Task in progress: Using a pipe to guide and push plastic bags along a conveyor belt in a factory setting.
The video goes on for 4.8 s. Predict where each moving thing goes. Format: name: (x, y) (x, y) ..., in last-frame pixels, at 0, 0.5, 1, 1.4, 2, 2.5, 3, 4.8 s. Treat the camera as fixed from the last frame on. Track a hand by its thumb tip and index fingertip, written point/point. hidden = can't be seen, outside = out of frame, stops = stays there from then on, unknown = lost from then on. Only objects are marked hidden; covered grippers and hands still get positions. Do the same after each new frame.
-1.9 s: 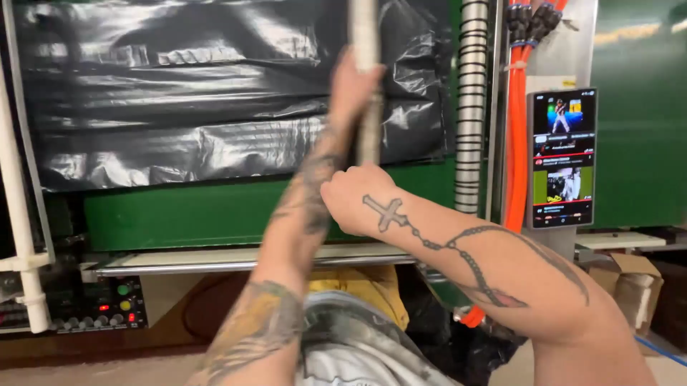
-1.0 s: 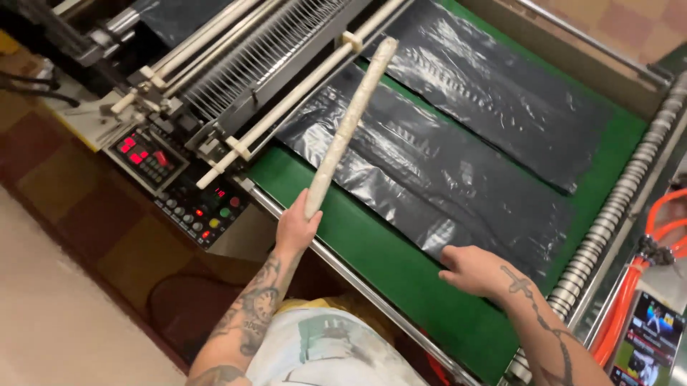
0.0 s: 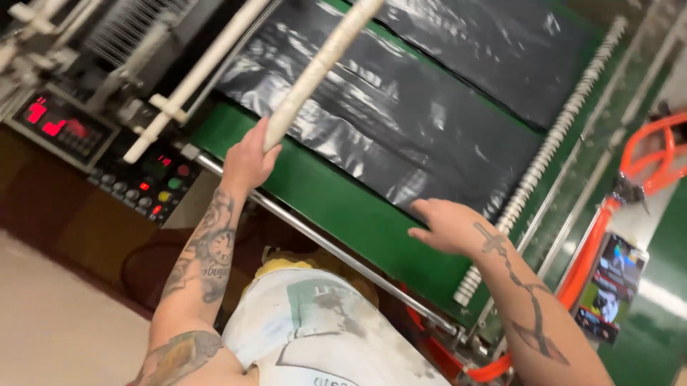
long white pipe: (288, 110) (231, 124) (278, 135) (262, 104) (449, 118) (407, 116) (283, 136) hidden
left hand: (281, 148)/(269, 118) (246, 148)/(217, 121) (273, 175)/(258, 151) (262, 145)/(245, 117) (451, 132)/(443, 112) (400, 127)/(395, 116) (268, 178)/(258, 152) unknown
right hand: (410, 233)/(420, 218) (412, 239)/(412, 219) (409, 242)/(411, 222) (407, 237)/(411, 219) (410, 248)/(415, 243) (417, 247)/(424, 250) (420, 237)/(411, 227) (424, 228)/(414, 239)

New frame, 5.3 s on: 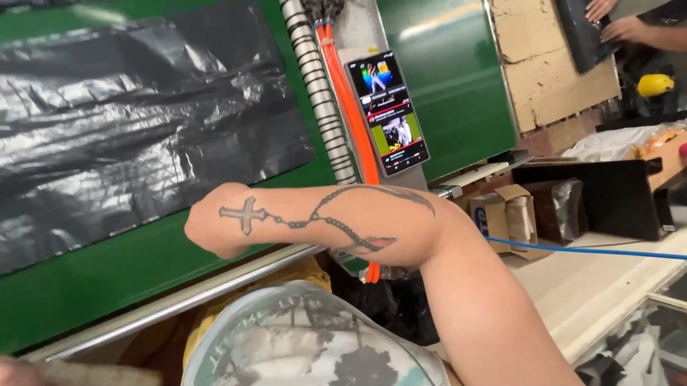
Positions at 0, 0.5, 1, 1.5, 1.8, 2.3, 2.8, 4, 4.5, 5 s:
long white pipe: hidden (27, 220) (185, 93) outside outside (99, 86) (133, 122) (118, 83) (106, 141) outside
right hand: (214, 228)/(235, 241) (221, 229)/(223, 253) (234, 270)/(246, 262) (231, 249)/(235, 245) (217, 271)/(218, 243) (227, 241)/(222, 218) (222, 253)/(237, 242) (240, 242)/(243, 230) (237, 261)/(240, 252) (233, 263)/(221, 246)

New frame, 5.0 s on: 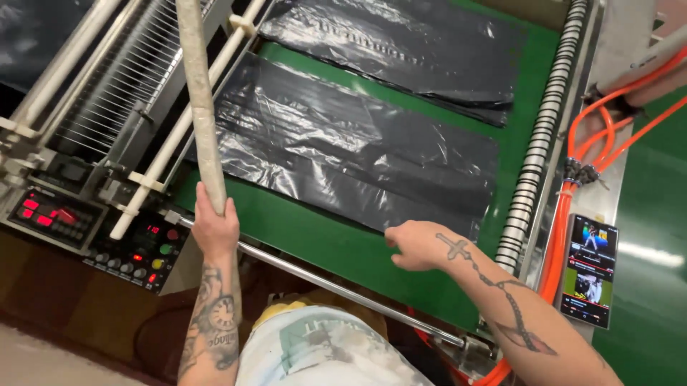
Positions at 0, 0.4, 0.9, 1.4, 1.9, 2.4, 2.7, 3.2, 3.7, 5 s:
long white pipe: (209, 166) (251, 101) (457, 164) (281, 186) (223, 105) (439, 142) (414, 156) (233, 172) (242, 96) (221, 152)
left hand: (232, 200)/(202, 181) (258, 133)/(239, 106) (454, 172)/(450, 163) (267, 232)/(260, 203) (231, 145)/(209, 114) (414, 169)/(427, 148) (414, 165)/(413, 147) (246, 219)/(222, 197) (246, 133)/(229, 106) (230, 200)/(206, 175)
right hand: (398, 261)/(393, 246) (386, 259)/(387, 237) (394, 263)/(400, 263) (388, 260)/(394, 251) (387, 263)/(387, 246) (382, 267)/(388, 271) (381, 264)/(391, 266) (384, 268)/(395, 257) (377, 268)/(382, 255) (391, 262)/(394, 251)

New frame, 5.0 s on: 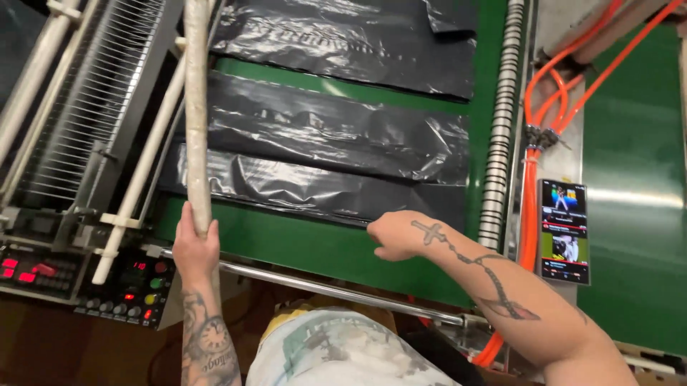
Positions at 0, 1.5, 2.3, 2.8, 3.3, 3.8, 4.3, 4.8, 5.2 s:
long white pipe: (198, 177) (201, 190) (303, 135) (419, 167) (319, 193) (307, 220) (223, 204) (196, 204) (175, 212)
left hand: (215, 222)/(187, 203) (223, 227)/(194, 204) (312, 150)/(294, 127) (421, 173)/(420, 159) (316, 233)/(305, 203) (311, 268)/(291, 245) (205, 250)/(194, 223) (203, 245)/(179, 225) (198, 244)/(167, 233)
right hand: (380, 254)/(382, 244) (371, 260)/(375, 246) (364, 258)/(372, 247) (362, 242)/(361, 244) (363, 264)/(364, 252) (363, 274)/(369, 259) outside (323, 383)/(332, 369) (339, 353)/(346, 352)

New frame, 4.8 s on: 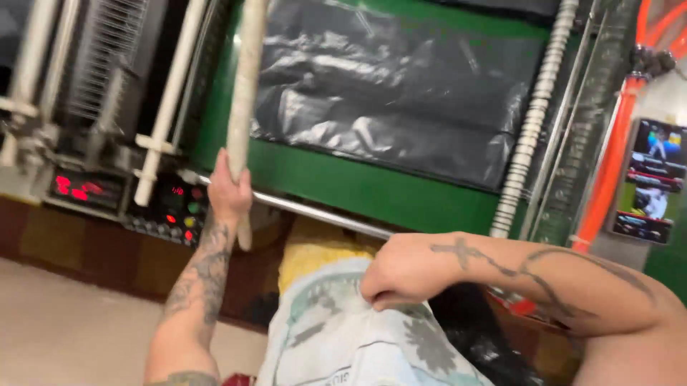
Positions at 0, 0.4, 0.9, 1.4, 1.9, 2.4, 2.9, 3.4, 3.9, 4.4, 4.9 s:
long white pipe: (238, 129) (218, 135) (223, 124) (365, 38) (411, 111) (259, 138) (253, 132) (235, 57) (464, 62) (284, 119) (226, 122)
left hand: (246, 171)/(223, 149) (242, 170)/(212, 157) (241, 169)/(211, 152) (372, 54)/(365, 41) (413, 135)/(406, 112) (271, 181)/(248, 163) (268, 177)/(246, 160) (251, 79)/(220, 57) (464, 74)/(456, 67) (282, 164)/(265, 135) (244, 160)/(215, 140)
right hand: (373, 308)/(382, 297) (382, 283)/(388, 283) (385, 214)/(390, 219) (381, 231)/(378, 242) (396, 239)/(402, 241) (397, 226)/(393, 207) (400, 179)/(405, 156) (396, 170)/(399, 147) (409, 158)/(413, 157) (414, 161)/(415, 161) (407, 170)/(407, 157)

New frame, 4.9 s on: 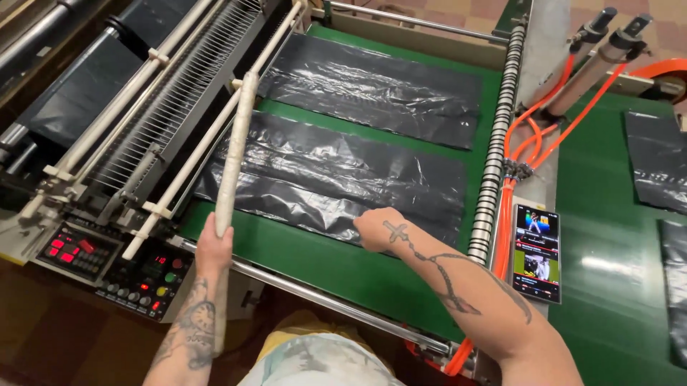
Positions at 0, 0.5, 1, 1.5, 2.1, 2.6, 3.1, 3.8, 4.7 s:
long white pipe: (227, 198) (355, 176) (354, 203) (221, 185) (326, 158) (357, 183) (228, 211) (333, 159) (244, 188)
left hand: (234, 229)/(214, 212) (353, 184)/(355, 175) (340, 229)/(342, 207) (238, 214)/(214, 199) (335, 164)/(322, 154) (358, 188)/(353, 179) (238, 233)/(218, 222) (339, 165)/(327, 151) (247, 221)/(230, 203)
right hand: (364, 241)/(366, 233) (362, 238)/(359, 230) (372, 237)/(377, 242) (375, 234)/(377, 235) (371, 236)/(377, 241) (369, 239)/(380, 245) (361, 240)/(372, 225) (343, 228)/(351, 207) (379, 229)/(376, 232)

